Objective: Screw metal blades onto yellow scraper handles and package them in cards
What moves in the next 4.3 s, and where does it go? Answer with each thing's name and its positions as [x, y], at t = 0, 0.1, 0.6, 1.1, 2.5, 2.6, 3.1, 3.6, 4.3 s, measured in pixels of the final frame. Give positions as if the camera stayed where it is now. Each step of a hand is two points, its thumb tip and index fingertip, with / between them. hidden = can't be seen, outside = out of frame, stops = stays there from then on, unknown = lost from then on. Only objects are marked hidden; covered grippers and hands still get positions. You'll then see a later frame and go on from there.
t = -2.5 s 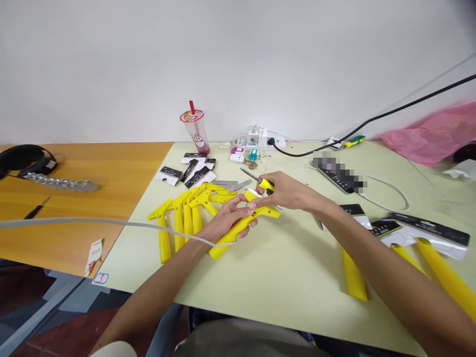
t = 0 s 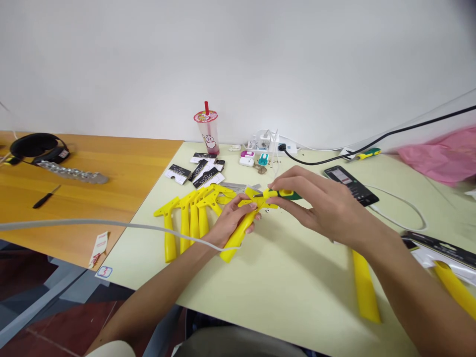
green and yellow screwdriver: [283, 193] [281, 194] [276, 193] [280, 191] [285, 187] [286, 187] [280, 187] [280, 189] [274, 189]
left hand: [260, 205]/[249, 201] [259, 204]/[249, 201] [259, 201]/[248, 199] [254, 199]/[246, 196] [256, 201]/[245, 198] [256, 201]/[246, 198] [255, 199]/[243, 197] [255, 199]/[244, 198] [252, 196]/[240, 196]
right hand: [276, 201]/[271, 193] [275, 201]/[270, 192] [281, 199]/[263, 193] [283, 199]/[265, 190] [285, 197]/[279, 183] [282, 195]/[283, 184] [276, 195]/[278, 180] [276, 200]/[269, 182] [272, 199]/[266, 182]

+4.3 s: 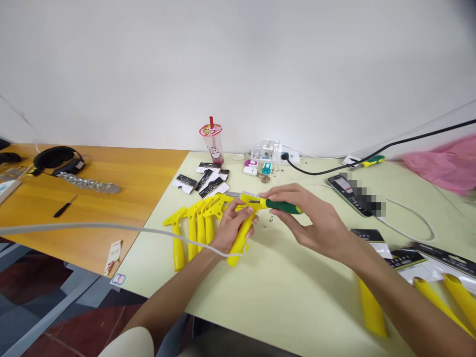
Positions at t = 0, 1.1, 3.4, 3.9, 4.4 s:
yellow scraper with metal blade: [244, 229] [244, 230] [237, 215] [242, 220] [241, 219]
green and yellow screwdriver: [277, 205] [283, 219] hidden hidden hidden
left hand: [256, 208]/[245, 206] [255, 210]/[242, 207] [244, 198]/[235, 195] [248, 203]/[240, 197] [248, 201]/[239, 199]
right hand: [276, 213]/[269, 200] [265, 213]/[293, 222] unknown

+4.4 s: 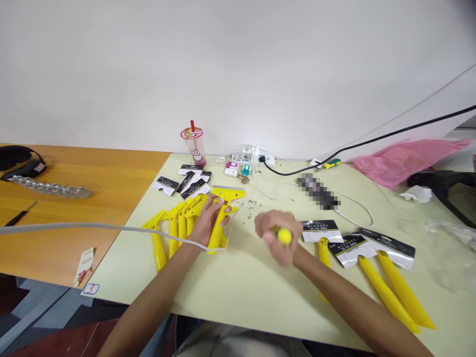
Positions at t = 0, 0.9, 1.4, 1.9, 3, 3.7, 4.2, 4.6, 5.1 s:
yellow scraper with metal blade: [220, 218] [222, 220] [228, 226] [231, 230] [230, 229] [230, 228] [230, 229] [229, 229] [228, 224]
green and yellow screwdriver: hidden [263, 199] [309, 181] [281, 188] [282, 192] [275, 196] [271, 197] [268, 192] [263, 184]
left hand: [226, 201]/[218, 200] [229, 202]/[224, 198] [239, 209]/[232, 205] [242, 214]/[236, 210] [243, 213]/[239, 209] [243, 213]/[239, 208] [244, 213]/[238, 208] [241, 212]/[233, 209] [236, 209]/[230, 204]

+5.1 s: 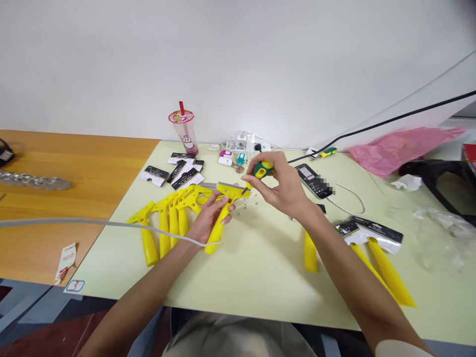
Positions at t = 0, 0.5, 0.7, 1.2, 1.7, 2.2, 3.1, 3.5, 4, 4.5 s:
green and yellow screwdriver: [260, 172] [250, 176] [256, 175] [257, 181] [259, 182] [260, 184] [259, 183] [257, 185] stops
right hand: [245, 179]/[251, 164] [248, 185]/[235, 168] [248, 183]/[240, 167] [255, 189]/[239, 173] [259, 187]/[245, 175] [262, 190]/[249, 182] [254, 188]/[249, 182] [253, 191]/[249, 186] [250, 193]/[249, 187] [255, 193]/[244, 186]

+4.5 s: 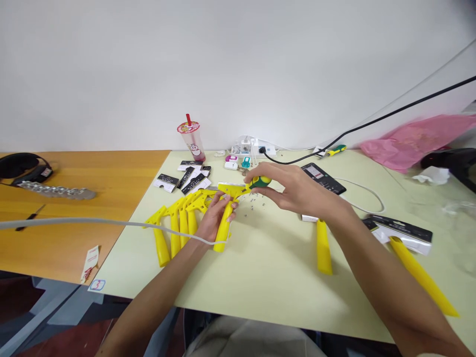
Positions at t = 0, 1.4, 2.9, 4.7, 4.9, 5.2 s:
yellow scraper with metal blade: [227, 214] [232, 220] [296, 126] [300, 150] [301, 149] [275, 175]
green and yellow screwdriver: [257, 182] [264, 185] [400, 124] [378, 138] [382, 136] [349, 148]
black and white packaging card: [166, 182] [166, 182] [165, 182] hidden [398, 178] hidden
left hand: [233, 196]/[224, 195] [240, 208]/[238, 200] [177, 188]/[162, 174] unknown
right hand: [257, 189]/[247, 184] [246, 190]/[248, 191] [346, 118]/[347, 117] [332, 134]/[322, 142] [331, 135]/[325, 143] [306, 147]/[303, 157]

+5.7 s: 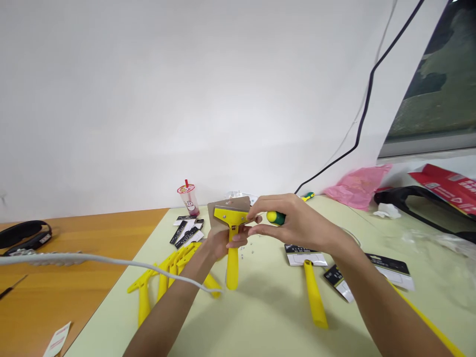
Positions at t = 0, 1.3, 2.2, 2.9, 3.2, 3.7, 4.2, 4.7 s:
yellow scraper with metal blade: [233, 243] [293, 289] [329, 274] stops
green and yellow screwdriver: [276, 217] [301, 233] [320, 286] [285, 280] [253, 248] [255, 241] [257, 241] [220, 242]
black and white packaging card: [229, 211] [289, 249] [302, 255] stops
yellow scraper handle: [144, 298] [144, 298] [138, 309] [132, 276] [161, 261] [198, 250] [204, 252] [180, 251]
small yellow clamp plate: hidden hidden hidden hidden hidden hidden [220, 251] [205, 254]
left hand: [244, 216]/[252, 215] [306, 286]/[299, 275] [140, 290]/[135, 280] [143, 272]/[134, 254] [176, 238]/[183, 231] [206, 240]/[208, 237] [210, 243]/[213, 241] [190, 237]/[192, 233]
right hand: [250, 230]/[246, 225] [293, 243]/[292, 241] [304, 283]/[302, 269] [265, 277]/[266, 273] [250, 258]/[248, 255] [256, 253]/[254, 253] [256, 250]/[256, 251] [219, 260]/[220, 251]

